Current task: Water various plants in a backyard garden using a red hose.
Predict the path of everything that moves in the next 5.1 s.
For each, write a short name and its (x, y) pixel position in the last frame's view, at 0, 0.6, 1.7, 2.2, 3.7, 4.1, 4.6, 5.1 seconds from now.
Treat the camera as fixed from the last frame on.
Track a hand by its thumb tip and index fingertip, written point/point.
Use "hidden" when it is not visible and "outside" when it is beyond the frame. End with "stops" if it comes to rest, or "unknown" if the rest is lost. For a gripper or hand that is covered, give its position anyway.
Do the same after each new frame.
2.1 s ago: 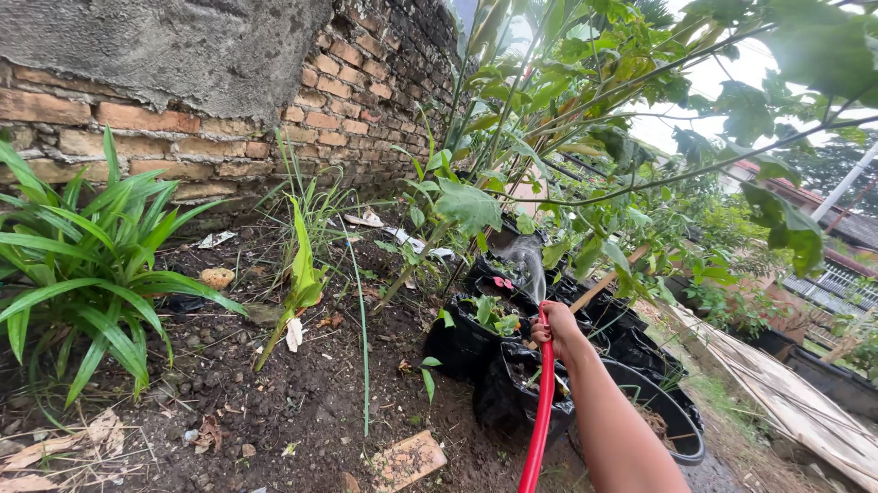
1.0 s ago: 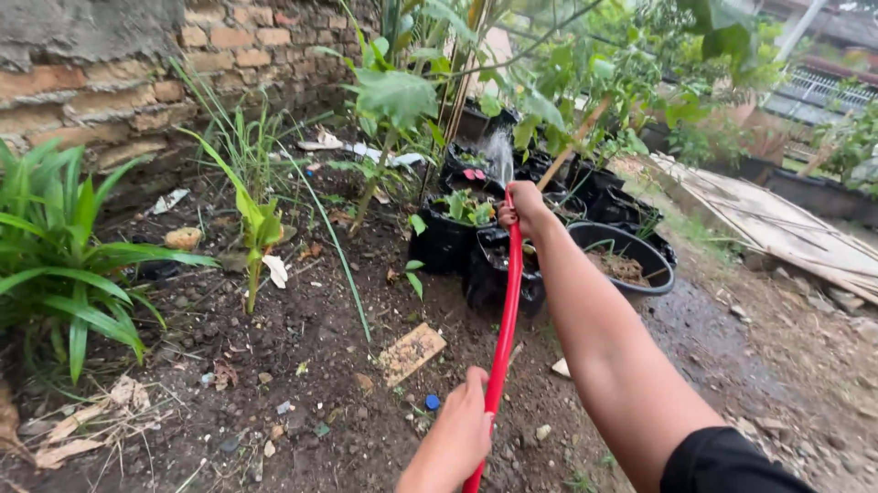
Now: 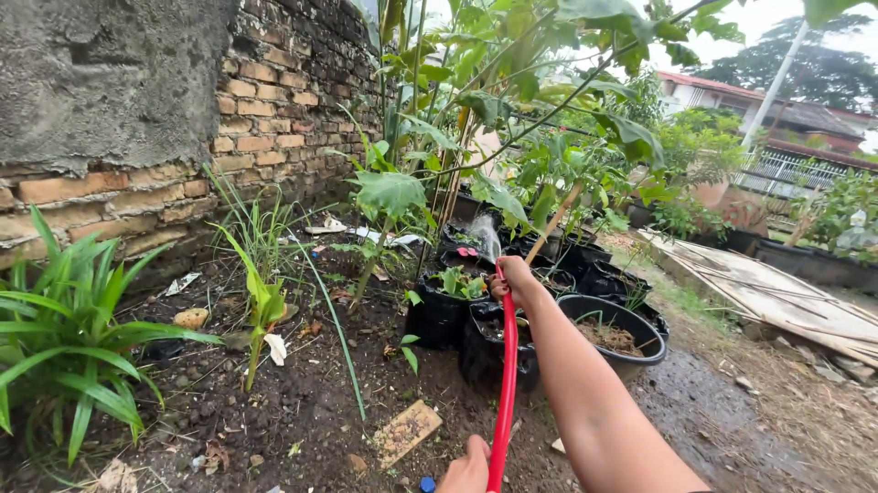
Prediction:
red garden hose: (509, 373) (515, 375) (516, 364) (519, 360) (608, 404) (623, 413) (621, 414) (625, 403)
left hand: (488, 469)/(484, 453) (489, 467)/(485, 456) (488, 480)/(486, 452) (496, 458)/(490, 442) outside/(593, 476) outside/(601, 487) outside outside/(589, 469)
right hand: (498, 261)/(501, 268) (503, 266)/(506, 262) (513, 256)/(514, 249) (517, 250)/(519, 241) (546, 296)/(559, 305) (572, 312)/(582, 320) (563, 313)/(562, 315) (597, 291)/(603, 299)

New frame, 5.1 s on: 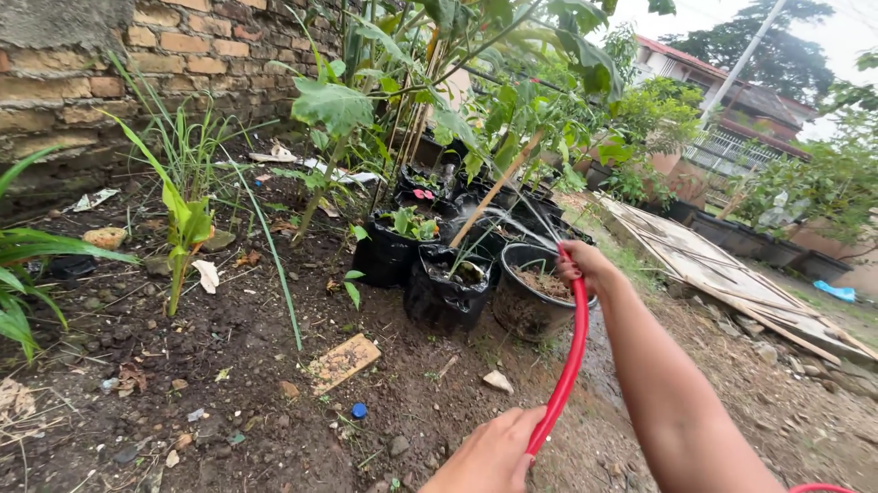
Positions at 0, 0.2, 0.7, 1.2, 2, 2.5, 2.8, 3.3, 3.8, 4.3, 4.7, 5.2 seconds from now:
red garden hose: (578, 351) (592, 360) (601, 366) (600, 368) (597, 360) (342, 386) (329, 347) (340, 332) (330, 343) (324, 345) (337, 335) (341, 338)
left hand: (530, 462)/(540, 409) (533, 460)/(544, 415) (540, 460)/(552, 424) (540, 462)/(552, 430) (538, 455)/(545, 430) (173, 361)/(178, 364) (190, 355)/(189, 354) (188, 342)/(193, 330) (167, 348)/(171, 342) (171, 358)/(178, 350) (171, 360)/(177, 355) (175, 352)/(181, 344)
right hand: (562, 244)/(567, 253) (583, 266)/(591, 272) (600, 277)/(602, 281) (600, 277)/(602, 280) (581, 262)/(586, 268) (229, 357)/(210, 363) (217, 294)/(207, 291) (244, 275)/(241, 277) (226, 290)/(223, 293) (220, 287)/(215, 291) (246, 275)/(241, 277) (249, 287)/(245, 290)

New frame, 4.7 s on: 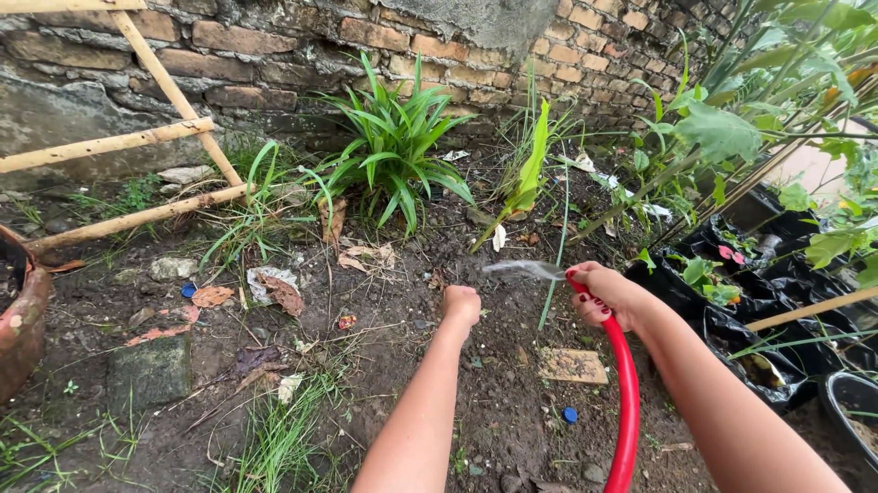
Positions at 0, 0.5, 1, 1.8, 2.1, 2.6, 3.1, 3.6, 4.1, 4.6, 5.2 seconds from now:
red garden hose: (627, 373) (630, 377) (452, 307) (144, 355) (112, 388) (89, 422) (22, 449) (38, 449) (9, 478) outside outside
left hand: (470, 304)/(476, 302) (472, 299)/(477, 295) (308, 220)/(312, 222) outside outside outside outside/(20, 463) outside/(7, 452) outside outside outside
right hand: (573, 275)/(567, 274) (571, 286)/(566, 286) (391, 264)/(376, 265) outside outside outside outside outside outside outside outside

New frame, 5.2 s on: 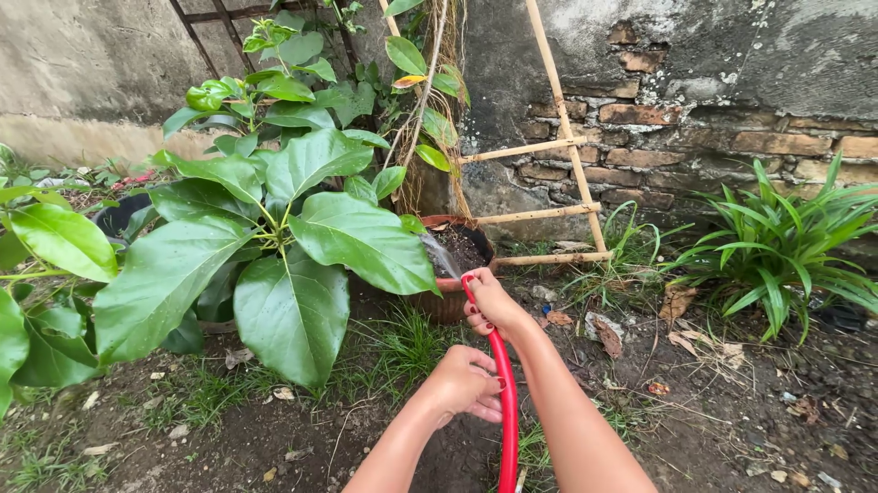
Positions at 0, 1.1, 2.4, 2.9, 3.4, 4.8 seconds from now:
red garden hose: (506, 383) (521, 386) (523, 386) (512, 388) (508, 388) (485, 351)
right hand: (469, 282)/(465, 282) (488, 286)/(484, 287) (485, 287)/(483, 289) (469, 288)/(463, 288) (465, 287)/(458, 285) (457, 291)/(454, 289)

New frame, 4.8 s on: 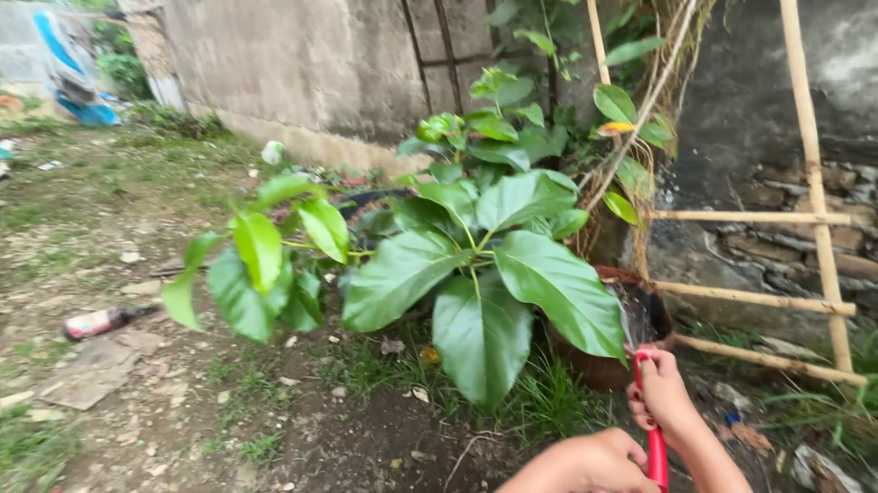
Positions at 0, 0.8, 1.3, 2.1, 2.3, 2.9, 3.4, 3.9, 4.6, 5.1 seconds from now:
red garden hose: (656, 441) outside (592, 283) (455, 247) (440, 251) (420, 331) (395, 358) (395, 341) (388, 334) (382, 335)
left hand: (654, 488)/(643, 473) outside unknown
right hand: (643, 362)/(639, 359) (691, 390)/(689, 383) (540, 215)/(535, 221) (431, 192)/(429, 196) (424, 198)/(423, 202) (411, 233)/(413, 237) (387, 254)/(390, 255) (381, 256)/(386, 256) (371, 254)/(374, 256) (363, 253)/(367, 255)

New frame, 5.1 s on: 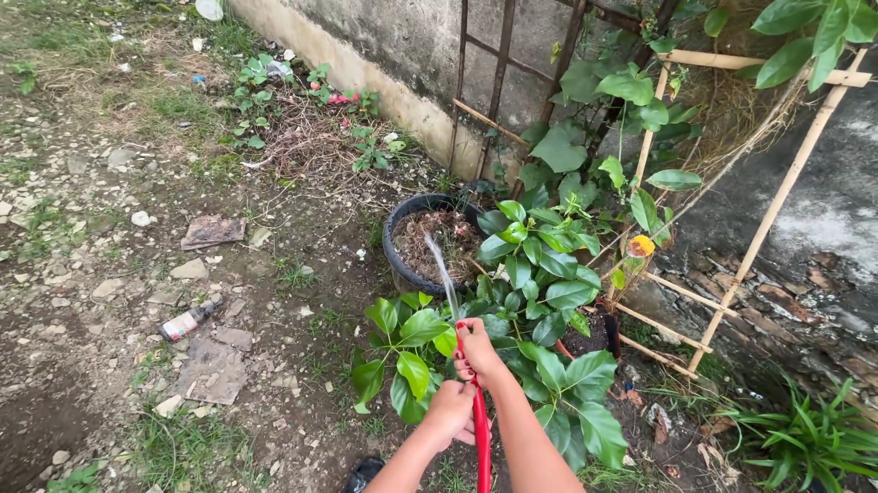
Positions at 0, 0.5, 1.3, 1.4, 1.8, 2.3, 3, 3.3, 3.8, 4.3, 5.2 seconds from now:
red garden hose: (480, 409) (479, 409) (481, 413) (482, 412) (487, 413) (491, 413) (493, 416) (492, 416) (496, 436) (489, 446) (489, 436)
left hand: (472, 382)/(480, 402) (471, 383)/(479, 401) (473, 387)/(479, 401) (473, 386)/(480, 401) (482, 392)/(489, 406) (484, 396)/(489, 413) (489, 400)/(492, 417) (488, 400)/(492, 417) (487, 391)/(494, 407) (479, 382)/(486, 398) (481, 393)/(487, 405)
right hand: (459, 328)/(460, 327) (459, 328)/(460, 327) (454, 337)/(455, 336) (455, 337)/(455, 337) (474, 340)/(476, 338) (478, 341)/(481, 340) (483, 346)/(486, 345) (480, 343)/(481, 343) (476, 342)/(477, 337) (465, 330)/(469, 328) (468, 340)/(472, 339)

